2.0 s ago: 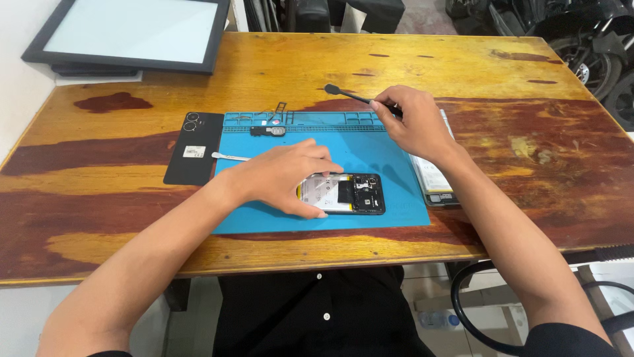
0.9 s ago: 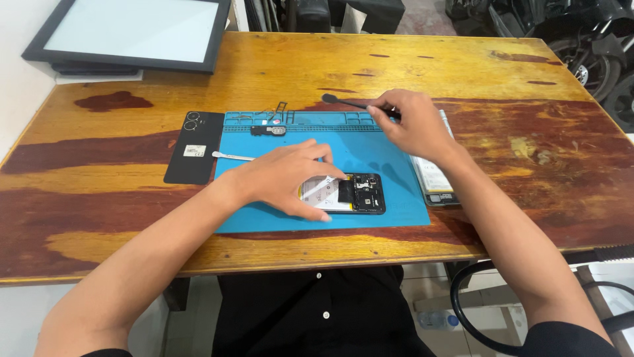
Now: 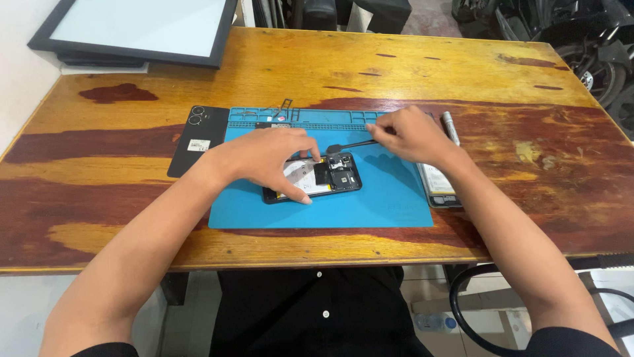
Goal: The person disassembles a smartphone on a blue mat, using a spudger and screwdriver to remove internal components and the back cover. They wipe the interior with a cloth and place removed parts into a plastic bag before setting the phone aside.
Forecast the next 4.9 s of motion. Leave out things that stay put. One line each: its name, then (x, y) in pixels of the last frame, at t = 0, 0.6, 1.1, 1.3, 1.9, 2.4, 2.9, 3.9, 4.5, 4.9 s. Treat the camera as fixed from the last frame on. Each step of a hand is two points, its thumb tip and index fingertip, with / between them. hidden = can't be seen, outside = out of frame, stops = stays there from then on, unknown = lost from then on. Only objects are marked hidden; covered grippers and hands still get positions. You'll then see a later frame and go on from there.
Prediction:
black cleaning brush: (369, 142) (384, 140) (357, 153) (364, 150) (378, 140) (383, 162) (383, 158) (388, 136) (376, 142) (373, 149)
left hand: (304, 205)/(312, 162) (305, 203)/(311, 161) (304, 203)/(309, 162) (304, 201)/(310, 162) (306, 204)/(311, 161) (303, 201)/(308, 160) (306, 201)/(311, 160) (322, 194)/(343, 159) (322, 199)/(335, 166) (322, 198)/(329, 165)
right hand: (367, 127)/(387, 142) (392, 127)/(392, 127) (364, 138)/(383, 146) (369, 137)/(391, 145) (386, 129)/(405, 136) (388, 147)/(411, 148) (387, 146)/(412, 142) (397, 122)/(410, 132) (382, 129)/(391, 139) (377, 139)/(383, 142)

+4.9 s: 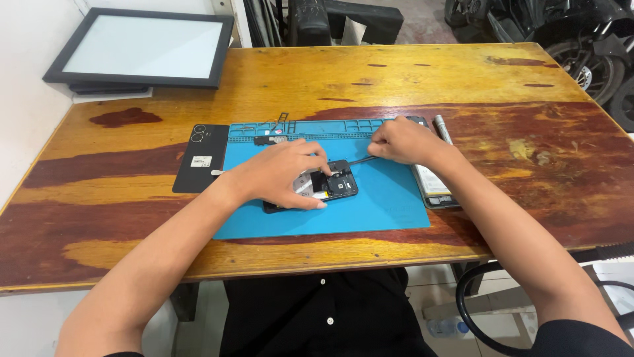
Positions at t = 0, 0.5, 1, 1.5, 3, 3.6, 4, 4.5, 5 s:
black cleaning brush: (368, 159) (362, 158) (359, 159) (361, 169) (362, 182) (363, 163) (311, 182) (293, 192) (314, 174)
flat metal spudger: (219, 173) (219, 173) (219, 173) (219, 173) (219, 173) (219, 173) (219, 173) (219, 173) (260, 164)
left hand: (318, 209)/(324, 177) (313, 208)/(310, 181) (302, 204)/(295, 172) (242, 198)/(240, 172) (311, 217)/(323, 182) (296, 194)/(278, 181) (240, 177)/(224, 155) (262, 176)/(236, 166) (261, 173)/(243, 165)
right hand: (371, 149)/(377, 151) (365, 146)/(373, 150) (366, 146)/(382, 156) (362, 154)/(388, 152) (365, 168)/(384, 165) (371, 147)/(379, 152) (321, 188)/(314, 173) (319, 197)/(288, 191) (333, 177)/(304, 169)

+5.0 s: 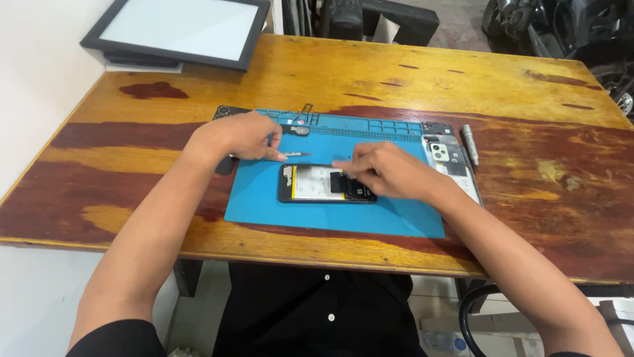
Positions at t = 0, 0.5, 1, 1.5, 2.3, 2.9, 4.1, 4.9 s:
black cleaning brush: (337, 170) (398, 147) (396, 151) (390, 152) (390, 144) (406, 115) (413, 114) (398, 158)
flat metal spudger: (288, 154) (284, 143) hidden hidden hidden hidden (253, 151) (253, 151)
left hand: (282, 162)/(265, 152) (276, 146)/(271, 140) (312, 164)/(305, 160) (300, 149)/(297, 146) (317, 143)/(314, 140) (312, 149)/(310, 143) (337, 135)/(344, 132) (353, 130)/(354, 128)
right hand: (356, 175)/(328, 164) (406, 149)/(413, 151) (402, 155)/(413, 155) (394, 155)/(407, 155) (392, 147)/(406, 151) (410, 118)/(421, 120) (414, 115)/(426, 119) (401, 163)/(408, 157)

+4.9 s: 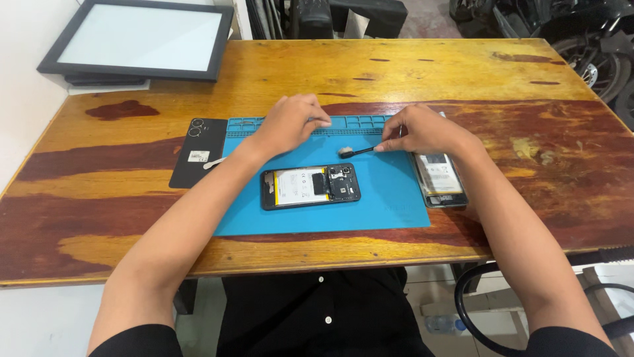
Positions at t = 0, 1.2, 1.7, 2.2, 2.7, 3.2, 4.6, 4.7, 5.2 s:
silver precision screwdriver: (443, 115) (443, 115) (443, 115) (443, 115) (443, 115) (443, 115) (388, 127) (378, 132) (370, 138)
left hand: (327, 125)/(328, 124) (330, 127)/(326, 126) (320, 131)/(324, 129) (318, 136)/(318, 135) (327, 133)/(323, 131) (329, 134)/(326, 132) (325, 181)/(316, 154) (326, 195)/(324, 156) (323, 206)/(324, 159)
right hand: (379, 154)/(386, 147) (378, 159)/(386, 152) (378, 160)/(386, 153) (378, 162)/(386, 155) (377, 160)/(386, 155) (433, 104)/(443, 106) (381, 117)/(387, 125) (371, 121)/(380, 129) (363, 130)/(375, 136)

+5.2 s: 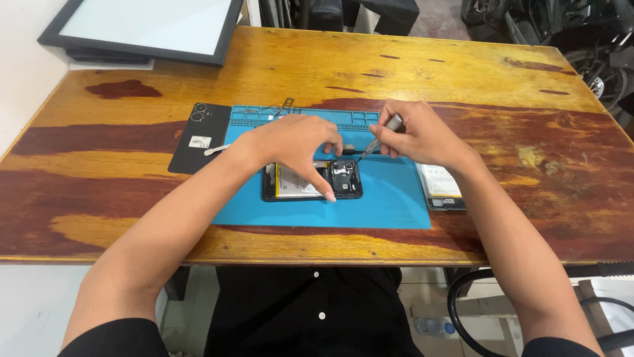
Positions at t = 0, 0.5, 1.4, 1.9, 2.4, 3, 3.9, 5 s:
silver precision screwdriver: (381, 137) (368, 135) (371, 135) (362, 135) (365, 133) (356, 131) (345, 133) (346, 127)
left hand: (327, 203)/(331, 156) (332, 203)/(332, 158) (333, 202)/(332, 155) (332, 200)/(331, 156) (334, 200)/(331, 155) (335, 200)/(334, 155) (277, 105)/(266, 94) (312, 201)/(321, 152)
right hand: (372, 129)/(384, 136) (357, 134)/(372, 131) (367, 160)/(368, 130) (369, 155)/(364, 128) (366, 143)/(373, 137) (355, 138)/(359, 136) (343, 158)/(342, 123) (356, 139)/(349, 134)

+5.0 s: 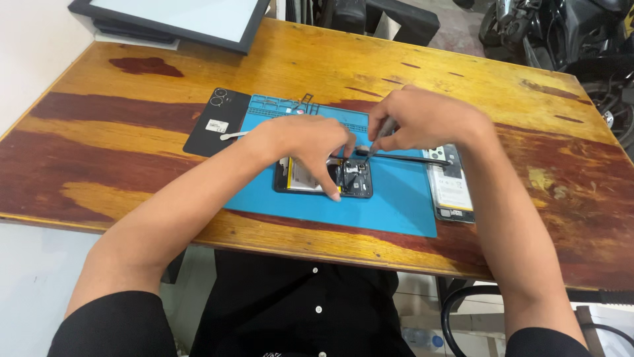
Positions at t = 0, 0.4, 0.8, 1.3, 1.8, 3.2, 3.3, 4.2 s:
opened black smartphone with exposed battery: (323, 177) (312, 165) stops
silver precision screwdriver: (383, 133) (380, 143) (379, 143) (379, 144) (373, 149) (373, 146) (375, 148) (368, 149)
left hand: (330, 202)/(342, 154) (322, 187)/(326, 142) stops
right hand: (382, 146)/(375, 140) (379, 157)/(372, 154) (374, 155)/(370, 151) (372, 154)/(371, 150) (365, 148)/(388, 137) (366, 159)/(391, 149) (376, 165)/(381, 145) (365, 163)/(360, 155)

